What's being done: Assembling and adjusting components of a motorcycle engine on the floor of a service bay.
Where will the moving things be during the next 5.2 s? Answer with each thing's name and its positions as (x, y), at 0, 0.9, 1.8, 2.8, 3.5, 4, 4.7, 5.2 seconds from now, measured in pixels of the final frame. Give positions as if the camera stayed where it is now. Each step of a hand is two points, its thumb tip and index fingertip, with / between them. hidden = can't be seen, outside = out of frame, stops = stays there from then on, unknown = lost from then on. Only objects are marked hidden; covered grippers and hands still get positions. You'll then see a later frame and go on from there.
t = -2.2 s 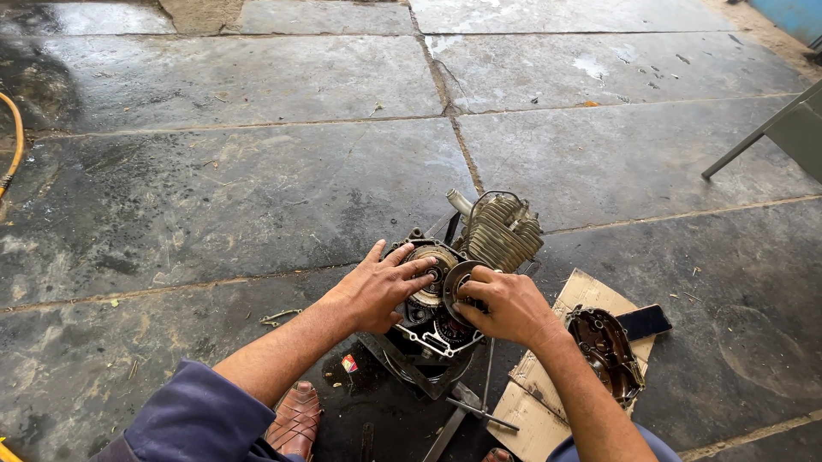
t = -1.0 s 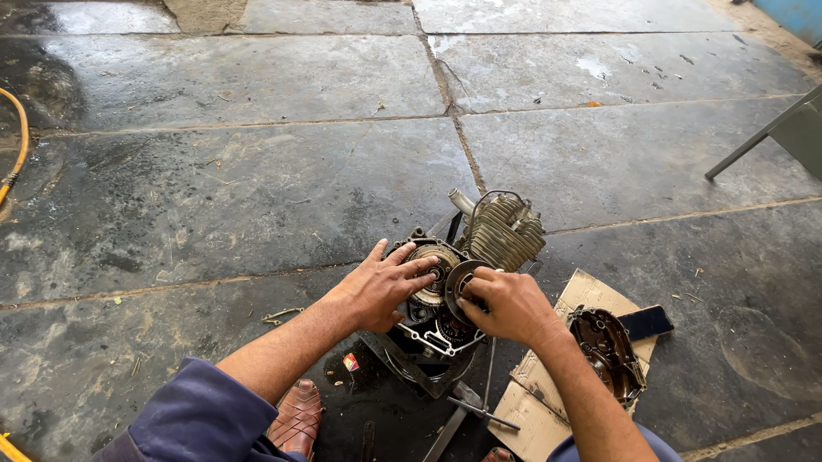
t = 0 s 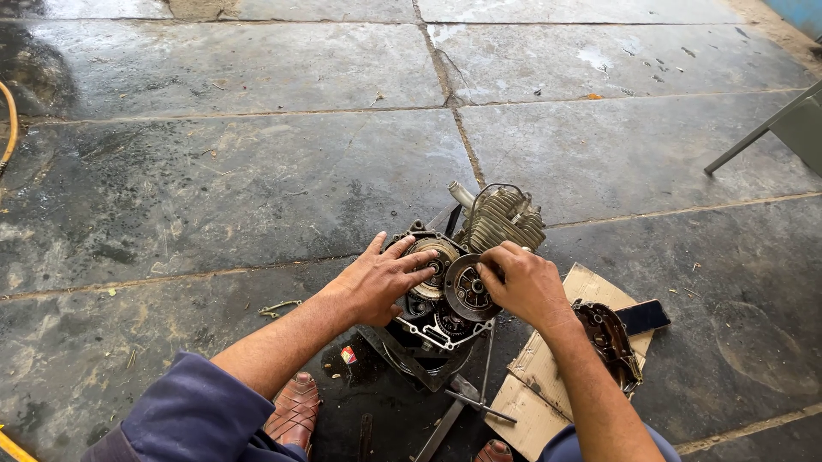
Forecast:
right hand: (480, 263)/(490, 266) (501, 297)/(501, 290) (497, 305)/(498, 293) (498, 302)/(497, 293) (498, 304)/(503, 297) (505, 307)/(499, 293) (503, 306)/(505, 300) (500, 301)/(502, 299)

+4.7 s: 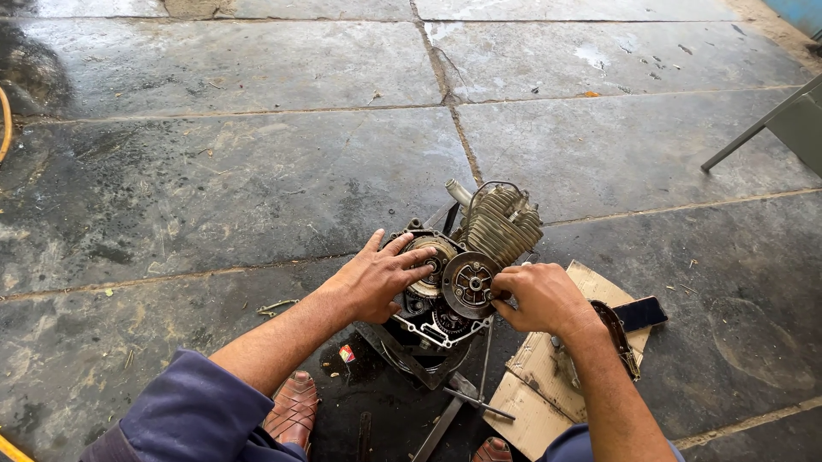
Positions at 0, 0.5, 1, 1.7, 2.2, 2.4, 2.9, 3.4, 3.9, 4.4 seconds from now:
right hand: (500, 303)/(502, 297) (497, 298)/(499, 296) (457, 294)/(466, 280) (456, 295)/(466, 289) (458, 293)/(470, 288) (469, 297)/(462, 285) (461, 298)/(465, 286) (456, 291)/(470, 288) (456, 293)/(470, 289) (458, 295)/(456, 286)

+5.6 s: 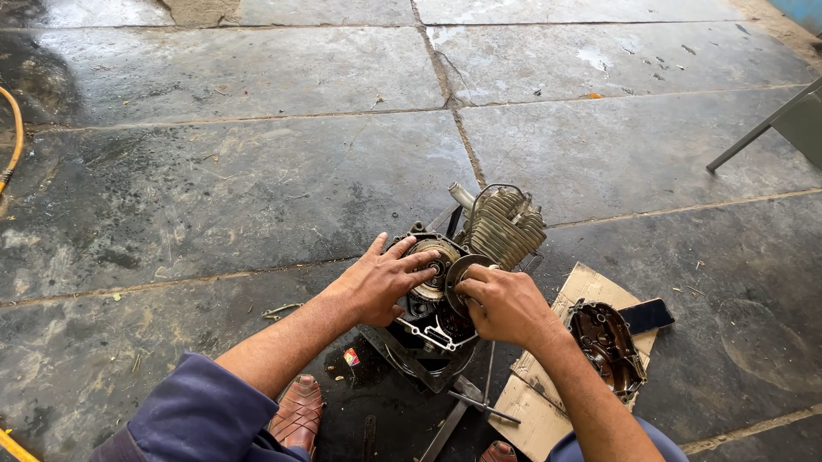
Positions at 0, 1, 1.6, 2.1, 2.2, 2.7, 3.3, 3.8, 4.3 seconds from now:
right hand: (471, 299)/(461, 287) (473, 267)/(480, 263) (480, 272)/(475, 266) stops

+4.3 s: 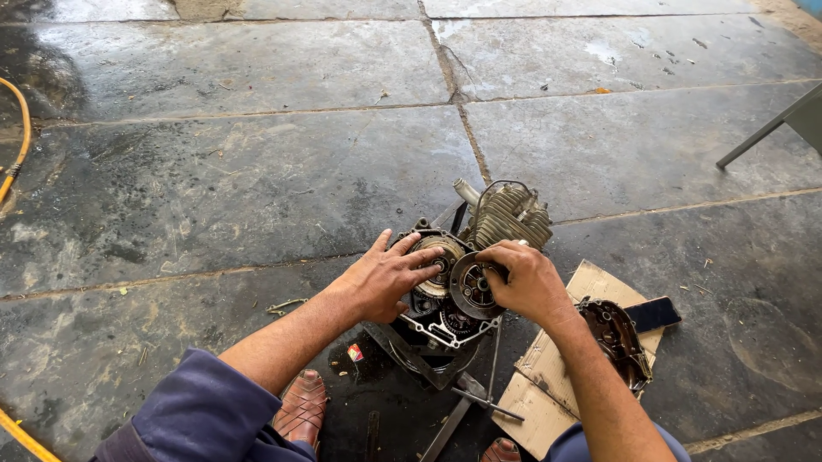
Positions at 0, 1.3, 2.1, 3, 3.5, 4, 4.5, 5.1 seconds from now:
right hand: (487, 268)/(480, 259) (480, 266)/(485, 259) (488, 266)/(481, 254) (483, 268)/(487, 254) (483, 259)/(500, 266) (485, 269)/(486, 257) (482, 262)/(496, 267) (482, 264)/(497, 268)

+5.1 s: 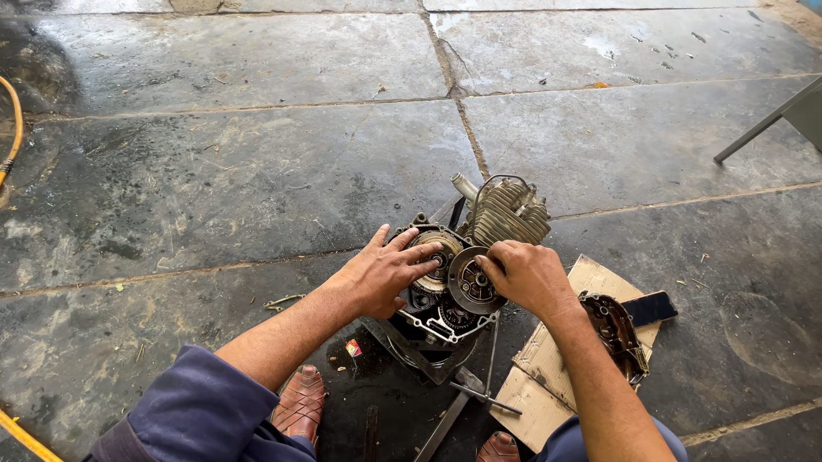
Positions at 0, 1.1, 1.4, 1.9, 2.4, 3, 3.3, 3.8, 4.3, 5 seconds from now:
right hand: (480, 261)/(495, 264) (480, 261)/(492, 259) (483, 262)/(486, 256) (483, 262)/(496, 261) (486, 263)/(486, 251) (482, 258)/(493, 261) (460, 296)/(461, 281) (464, 289)/(473, 282) (468, 296)/(464, 283) (471, 294)/(466, 284)

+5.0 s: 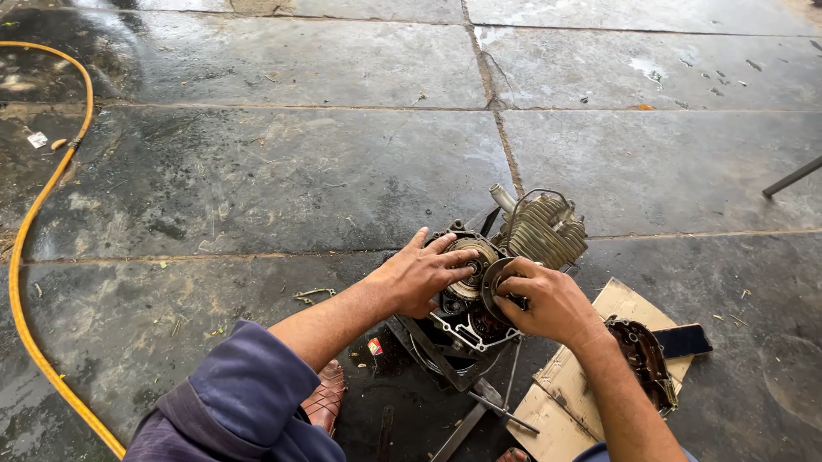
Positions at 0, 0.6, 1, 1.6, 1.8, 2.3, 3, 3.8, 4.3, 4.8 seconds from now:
right hand: (502, 302)/(498, 292) (500, 303)/(498, 291) (498, 300)/(502, 292) (503, 304)/(502, 292) (501, 300)/(506, 294) (501, 302)/(499, 292) (520, 301)/(523, 292) (529, 303)/(534, 301) (520, 302)/(531, 299) (501, 297)/(501, 287)

